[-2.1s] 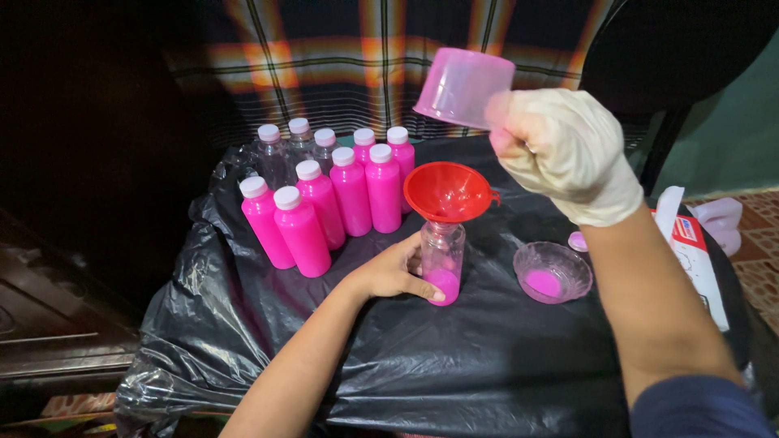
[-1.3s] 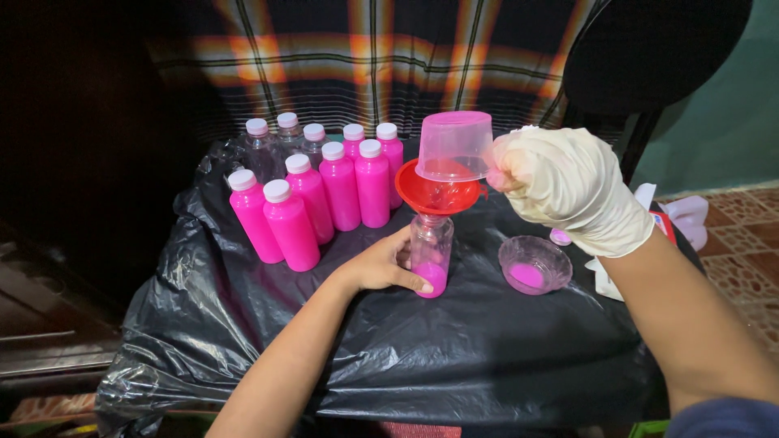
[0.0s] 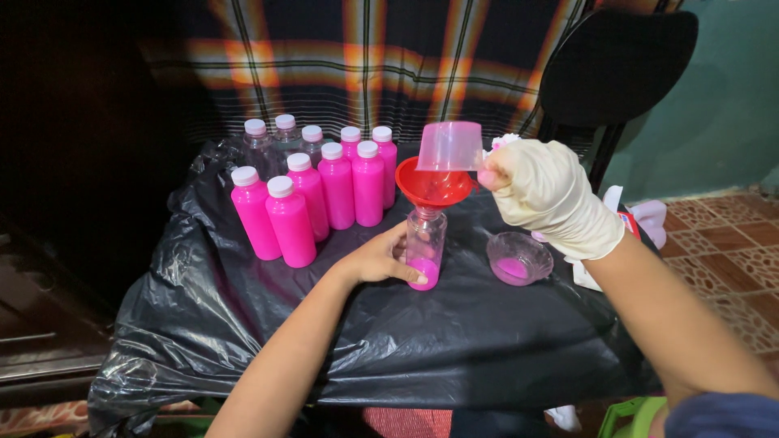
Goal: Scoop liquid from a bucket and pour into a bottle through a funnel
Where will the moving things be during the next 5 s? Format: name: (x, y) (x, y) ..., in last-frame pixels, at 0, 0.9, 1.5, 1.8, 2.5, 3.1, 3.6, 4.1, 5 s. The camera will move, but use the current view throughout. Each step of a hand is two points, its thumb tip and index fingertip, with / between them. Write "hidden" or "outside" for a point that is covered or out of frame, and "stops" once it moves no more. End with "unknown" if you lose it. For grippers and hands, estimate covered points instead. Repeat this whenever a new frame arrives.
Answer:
small clear plastic measuring scoop: (450, 147) (460, 133) (523, 234) (521, 252) (519, 254) (521, 253) (521, 254) (520, 254) (548, 237)
right hand: (484, 168)/(489, 170) (491, 128)/(494, 136) (556, 234)/(550, 229) (553, 245)/(551, 246) (530, 248)/(537, 255) (536, 247)/(545, 257) (536, 250)/(548, 265) (536, 252)/(541, 262) (573, 237)/(596, 270)

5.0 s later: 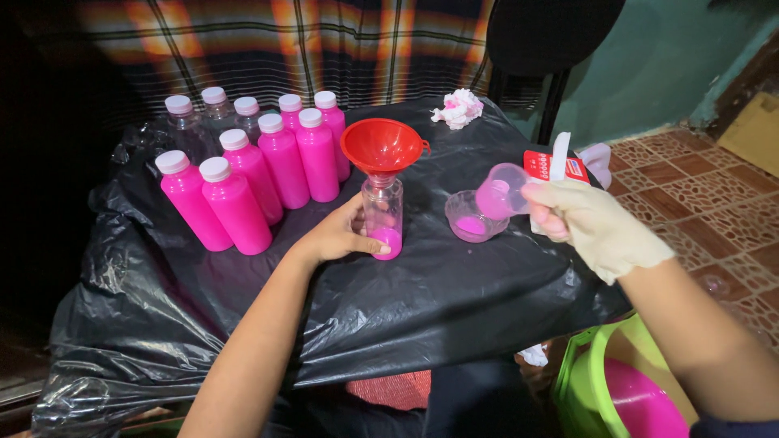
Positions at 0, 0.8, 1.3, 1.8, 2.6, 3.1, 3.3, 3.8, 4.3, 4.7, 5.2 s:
small clear plastic measuring scoop: (503, 192) (681, 369) (652, 382) (620, 341) (627, 369) (636, 374) (637, 376) (641, 379) (633, 381) (624, 379) (620, 377)
left hand: (385, 251)/(390, 205) (384, 253)/(381, 195) (394, 253)/(385, 207) (385, 246)/(376, 203) (385, 255)/(381, 215) stops
right hand: (526, 189)/(550, 219) (715, 377)/(694, 367) (671, 385)/(698, 419) (632, 339)/(633, 345) (655, 349)/(650, 348) (662, 349)/(645, 362) (669, 346)/(643, 359) (712, 394)/(681, 384) (646, 375)/(652, 398) (640, 380)/(645, 393) (643, 384)/(627, 366)

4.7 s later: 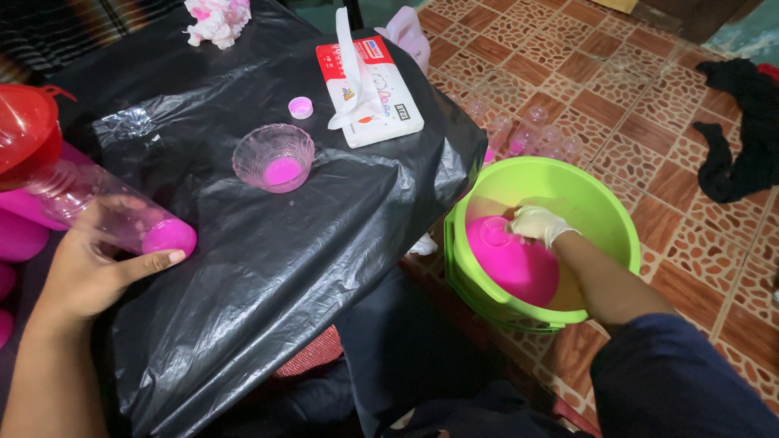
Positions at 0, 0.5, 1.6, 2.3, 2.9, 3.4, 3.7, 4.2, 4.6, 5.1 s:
small clear plastic measuring scoop: (495, 231) (493, 230) (495, 229) (493, 228) (489, 232) (494, 225) (488, 232) (487, 238) (492, 232) (515, 216)
right hand: (507, 227)/(513, 235) (511, 227)/(497, 217) (498, 225)/(487, 216) (501, 231)/(493, 228) (499, 225)/(491, 224) (498, 216)/(488, 215) (495, 229)/(492, 233) (506, 261)/(496, 249) (506, 237)/(498, 232) (538, 234)/(546, 234)

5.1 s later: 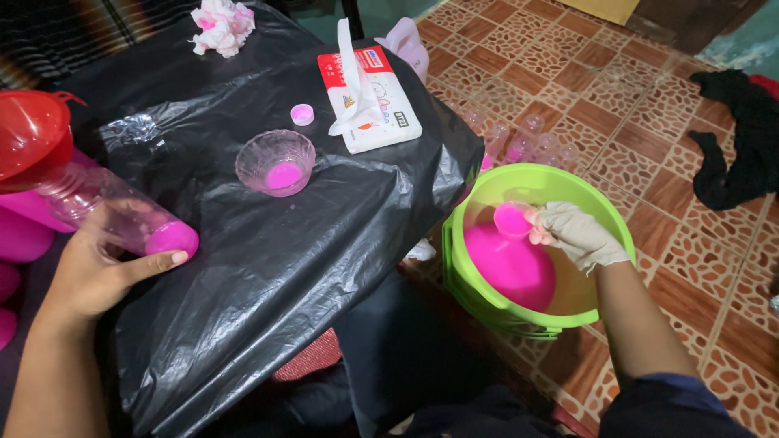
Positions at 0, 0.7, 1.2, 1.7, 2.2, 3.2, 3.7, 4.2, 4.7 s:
small clear plastic measuring scoop: (512, 219) (515, 220) (520, 235) (516, 235) (516, 224) stops
right hand: (535, 238)/(543, 237) (532, 229)/(531, 235) (524, 224)/(536, 245) (522, 226)/(534, 248) (528, 225)/(536, 242) (528, 220)/(538, 242) stops

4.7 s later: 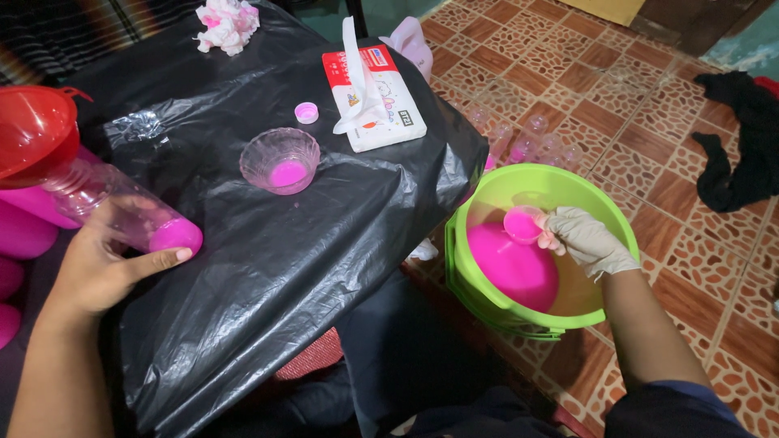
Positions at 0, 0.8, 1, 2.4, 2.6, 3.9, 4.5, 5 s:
small clear plastic measuring scoop: (523, 225) (524, 222) (525, 222) (534, 218) (547, 203) (530, 223) (533, 223) (521, 234)
right hand: (532, 218)/(545, 242) (537, 225)/(539, 238) (539, 226)/(540, 238) (554, 218)/(548, 231) (566, 201)/(564, 221) (549, 221)/(546, 240) (552, 225)/(547, 243) (542, 249)/(542, 252)

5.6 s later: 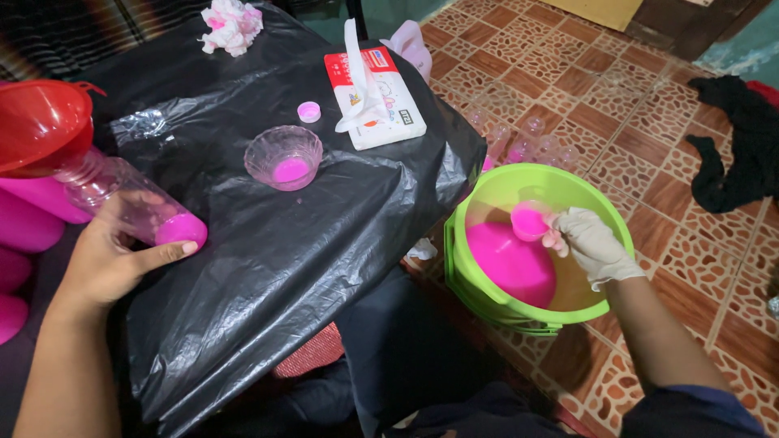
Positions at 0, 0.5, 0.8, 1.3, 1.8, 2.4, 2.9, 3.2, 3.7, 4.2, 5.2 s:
small clear plastic measuring scoop: (531, 220) (529, 218) (527, 225) (550, 180) outside (85, 34) outside outside outside outside outside
left hand: (189, 250)/(159, 205) (190, 249)/(161, 206) (191, 250)/(160, 205) (196, 248)/(168, 206) (230, 241)/(210, 194) (237, 268)/(247, 202) (201, 257)/(209, 208) (200, 249)/(196, 204) (175, 239)/(169, 197) (166, 236)/(159, 189) (163, 235)/(156, 188)
right hand: (549, 223)/(543, 236) (547, 220)/(542, 236) (543, 227)/(543, 239) (581, 198)/(585, 203) outside outside/(169, 25) outside outside outside outside outside

